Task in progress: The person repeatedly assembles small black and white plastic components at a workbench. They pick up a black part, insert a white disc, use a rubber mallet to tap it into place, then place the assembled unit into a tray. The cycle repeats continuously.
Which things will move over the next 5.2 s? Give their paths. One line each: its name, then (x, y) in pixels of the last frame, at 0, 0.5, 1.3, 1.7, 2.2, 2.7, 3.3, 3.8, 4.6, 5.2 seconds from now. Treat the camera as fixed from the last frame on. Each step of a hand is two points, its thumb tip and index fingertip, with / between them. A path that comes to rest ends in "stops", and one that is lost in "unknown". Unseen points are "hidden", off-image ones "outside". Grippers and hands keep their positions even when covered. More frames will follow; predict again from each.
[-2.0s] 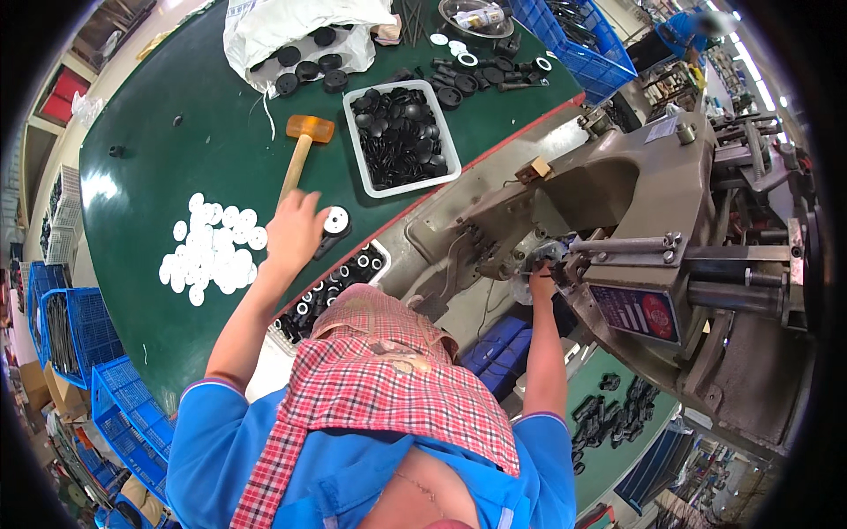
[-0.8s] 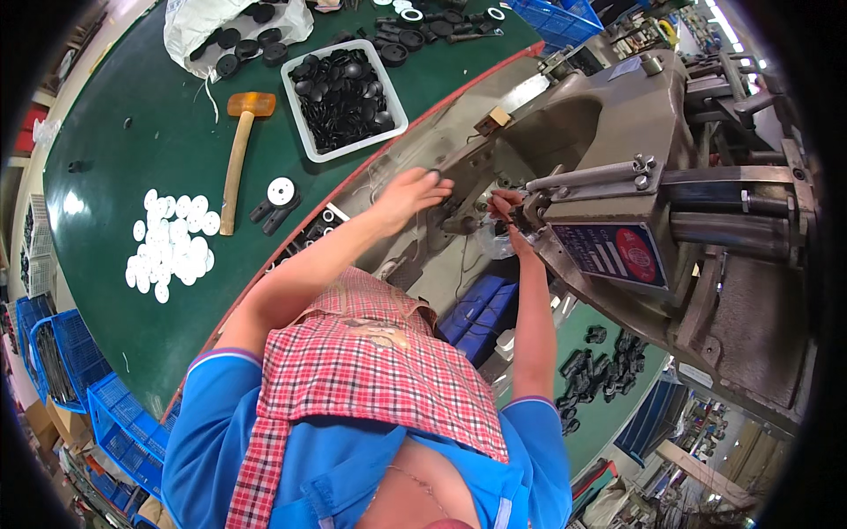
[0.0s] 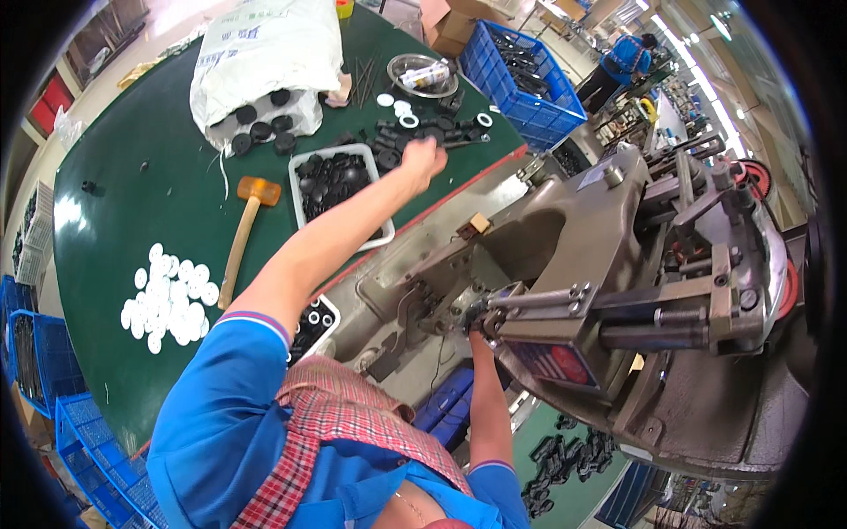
orange-headed mallet with wooden handle: (244, 231) (244, 231) (244, 231) (244, 231) (244, 231) (244, 231) (241, 231) (241, 299) (253, 242) (249, 250)
black two-pronged joint with white disc: (276, 287) (276, 287) (276, 287) (276, 287) (276, 287) (280, 283) (276, 284) (277, 281) (331, 337) hidden
small black domed cap: (415, 243) (413, 217) (278, 275) (281, 275) (283, 278) (282, 280) (282, 278) (284, 275) (343, 332) hidden
left hand: (432, 136)/(438, 146) (416, 221)/(411, 228) (274, 273)/(274, 275) (280, 275)/(278, 282) (282, 275)/(275, 288) (283, 278)/(273, 289) (257, 232)/(244, 225) (253, 304)/(239, 309) (257, 250)/(249, 231) (321, 355)/(325, 347)
right hand: (492, 301)/(507, 290) (486, 318)/(502, 307) (479, 324)/(478, 320) (467, 329)/(469, 324) (331, 327)/(334, 301) (283, 301)/(284, 264) (284, 300)/(285, 264) (282, 294)/(284, 260) (329, 348)/(341, 331) (442, 419)/(449, 415)

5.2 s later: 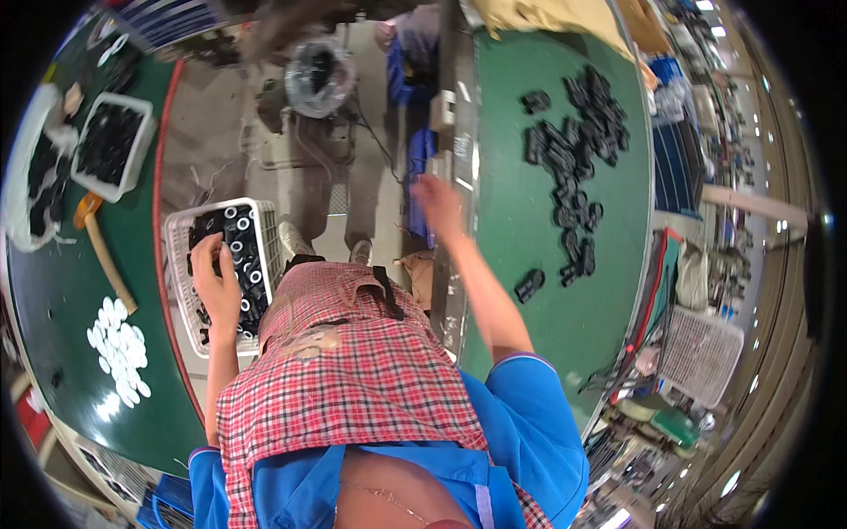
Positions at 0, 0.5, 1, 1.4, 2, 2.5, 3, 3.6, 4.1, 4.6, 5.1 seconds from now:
black two-pronged joint housing: (529, 284) (530, 279) (249, 252) (154, 284) (102, 257) (71, 243) (135, 291) (146, 287) (121, 292) (112, 294) (107, 308)
thick black round insert: hidden hidden hidden hidden (45, 208) (82, 237) (158, 255) (166, 250) (128, 266) (117, 266) (112, 280)
white plastic disc with holes: hidden hidden hidden hidden hidden hidden hidden (99, 316) (136, 238) (138, 232) (133, 243)
left hand: (222, 248)/(219, 236) (311, 258)/(312, 241) (279, 244)/(283, 222) (216, 266)/(224, 245) (50, 196)/(40, 207) (145, 237)/(97, 198) (203, 249)/(147, 217) (102, 308)/(95, 303) (121, 235)/(128, 227) (125, 223)/(130, 227) (116, 234)/(122, 236)
right hand: (417, 190)/(421, 180) (517, 264)/(535, 259) (295, 209)/(290, 177) (210, 177)/(195, 213) (209, 154)/(194, 197) (132, 135)/(130, 169) (178, 174)/(178, 214) (180, 217)/(183, 223) (139, 222)/(144, 232) (121, 204)/(130, 241) (111, 211)/(125, 252)

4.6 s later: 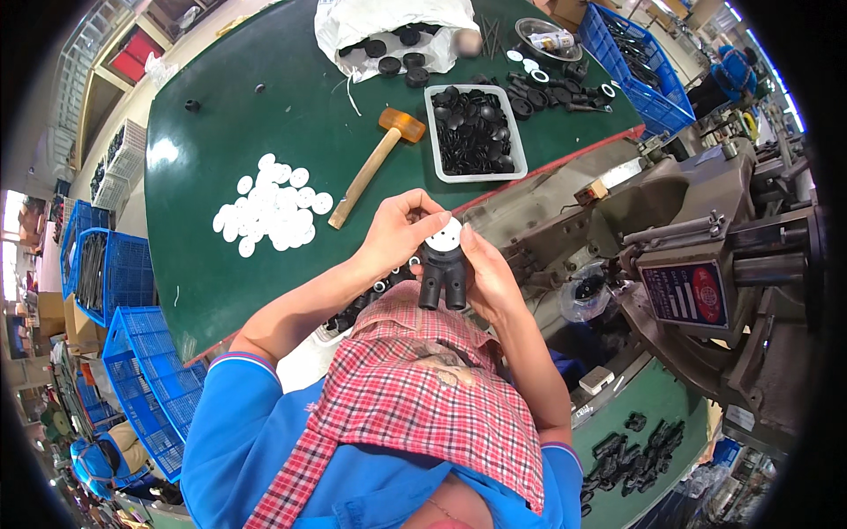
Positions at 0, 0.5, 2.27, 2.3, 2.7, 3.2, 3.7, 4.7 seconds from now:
black two-pronged joint housing: (443, 264) (438, 266) (448, 341) (447, 342) (456, 318) (473, 298) (488, 295) (566, 288)
white plastic disc with holes: (443, 233) (439, 235) (448, 316) (448, 317) (459, 298) (481, 279) (495, 276) (575, 279)
left hand: (446, 218)/(441, 221) (441, 218)/(436, 219) (438, 308)/(438, 297) (438, 309)/(440, 297) (454, 284)/(468, 275) (474, 267)/(487, 251) (490, 266)/(499, 254) (575, 266)/(579, 261)
right hand: (473, 223)/(434, 228) (470, 219)/(427, 228) (458, 298)/(440, 286) (458, 299)/(440, 286) (472, 292)/(459, 263) (498, 273)/(488, 252) (505, 278)/(508, 257) (577, 288)/(581, 280)

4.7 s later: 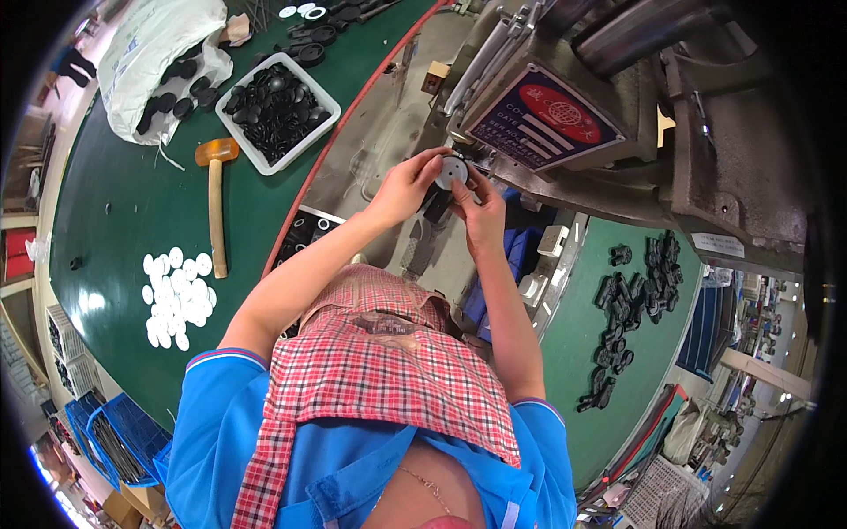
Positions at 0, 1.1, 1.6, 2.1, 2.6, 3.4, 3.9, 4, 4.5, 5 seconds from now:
black two-pronged joint housing: (443, 188) (445, 180) (450, 182) (255, 223) (255, 223) (255, 223) (258, 214) stops
white plastic disc with holes: (451, 172) (457, 167) (464, 168) (258, 210) stops
left hand: (439, 162)/(444, 152) (428, 188)/(421, 191) (429, 188)/(424, 189) (238, 241)/(229, 237) (292, 126)/(295, 122) (233, 210)/(237, 213) (251, 211)/(252, 220) (250, 212)/(251, 222) (248, 214)/(250, 226) (251, 210)/(246, 221)
right hand: (456, 180)/(460, 167) (475, 203)/(464, 199) (482, 186)/(481, 185) (479, 163)/(481, 160) (499, 180)/(506, 168) (457, 190)/(458, 179) (268, 219)/(246, 187) (265, 229)/(246, 196) (260, 230)/(247, 199) (257, 233)/(251, 199)

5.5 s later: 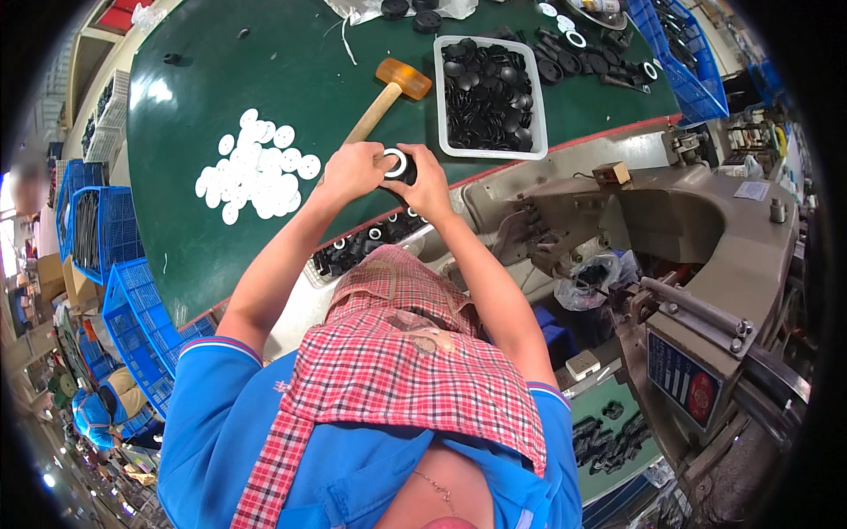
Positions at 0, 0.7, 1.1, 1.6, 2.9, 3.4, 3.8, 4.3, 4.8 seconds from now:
orange-headed mallet with wooden handle: (372, 116) (321, 161) (337, 180) (358, 123) (357, 132) stops
black two-pronged joint housing: hidden hidden hidden hidden (581, 414) (541, 376) (485, 288) (479, 261) (493, 252)
thick black round insert: (426, 21) (426, 21) (426, 21) (426, 21) (426, 21) (426, 21) (426, 21) (426, 21) (472, 112)
left hand: (394, 160)/(374, 168) (338, 146)/(338, 147) (364, 168)/(349, 172) (373, 121)/(360, 102) (465, 352)/(478, 347) (510, 371)/(509, 366) (453, 296)/(460, 285) (428, 41)/(419, 30) (456, 123)/(475, 99)
right hand: (383, 183)/(401, 148) (388, 182)/(402, 146) (390, 183)/(404, 146) (398, 192)/(415, 158) (573, 411)/(582, 421) (519, 385)/(544, 359) (540, 282)/(496, 249) (532, 237)/(490, 232) (548, 233)/(499, 218)

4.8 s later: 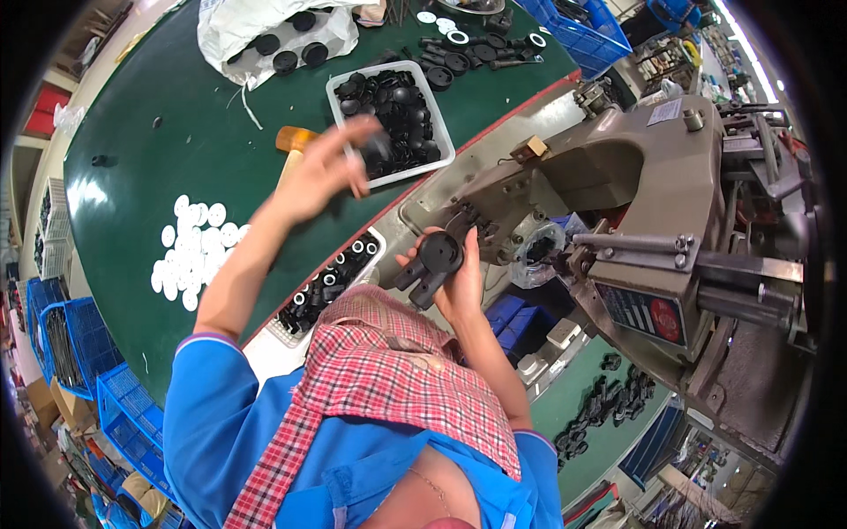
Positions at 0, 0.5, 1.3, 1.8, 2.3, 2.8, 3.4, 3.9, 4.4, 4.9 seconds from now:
black two-pronged joint housing: (433, 263) (420, 282) (401, 294) (402, 281) (412, 286) (408, 293) (408, 290) (407, 293) stops
thick black round insert: (373, 144) (411, 287) (397, 280) (401, 269) (412, 274) (407, 282) (404, 279) (404, 281) stops
white plastic disc with holes: hidden hidden hidden (339, 211) (399, 242) (395, 262) (396, 252) (395, 251) (395, 256) (399, 258)
left hand: (361, 160)/(374, 131) (403, 304)/(415, 258) (227, 207)/(219, 207) (321, 210)/(332, 222) (391, 245)/(396, 231) (394, 253)/(408, 243) (399, 249)/(403, 236) (399, 246)/(398, 236) (401, 247)/(401, 239) (403, 249)/(400, 243)
right hand: (477, 229)/(428, 231) (455, 241)/(409, 242) (411, 262)/(388, 272) (423, 248)/(395, 244) (437, 256)/(406, 244) (428, 260)/(397, 250) (427, 253)/(397, 252) (424, 264)/(398, 254) stops

